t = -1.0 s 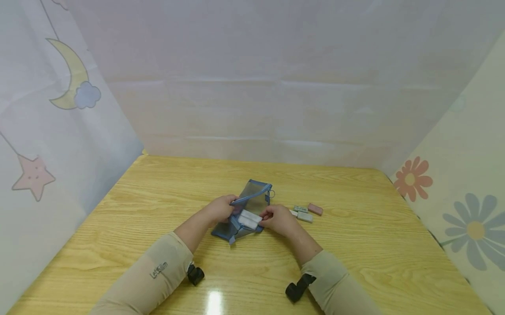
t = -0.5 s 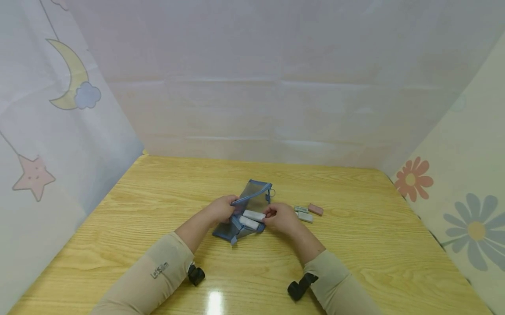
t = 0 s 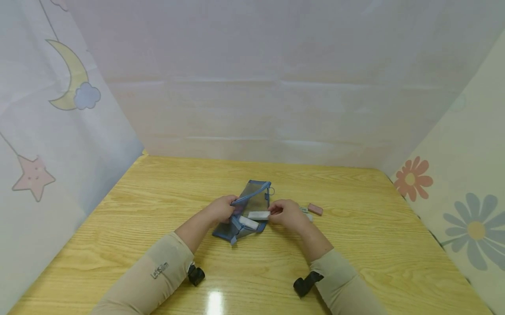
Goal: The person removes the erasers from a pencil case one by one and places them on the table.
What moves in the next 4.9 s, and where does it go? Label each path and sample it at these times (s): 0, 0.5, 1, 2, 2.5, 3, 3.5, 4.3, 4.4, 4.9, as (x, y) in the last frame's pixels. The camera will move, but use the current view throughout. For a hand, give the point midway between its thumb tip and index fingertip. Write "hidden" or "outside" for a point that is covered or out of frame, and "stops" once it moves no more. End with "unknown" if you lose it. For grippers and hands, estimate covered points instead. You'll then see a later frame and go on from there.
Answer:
white eraser: (259, 214) (266, 211) (279, 204) (306, 199) stops
right hand: (273, 216) (281, 212) (294, 205) (320, 200) (324, 201) stops

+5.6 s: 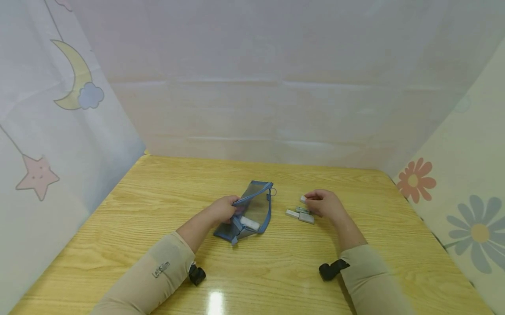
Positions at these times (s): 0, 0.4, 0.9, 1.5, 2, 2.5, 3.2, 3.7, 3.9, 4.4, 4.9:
white eraser: (250, 223) (250, 223) (250, 223) (250, 223) (250, 223) (250, 222) (252, 220) (262, 217) (268, 214) (283, 206) (292, 201)
right hand: (311, 200) (293, 204) (275, 213) (263, 221) (260, 226) (260, 227) (264, 225) (274, 220) (281, 217) (296, 209) (304, 204)

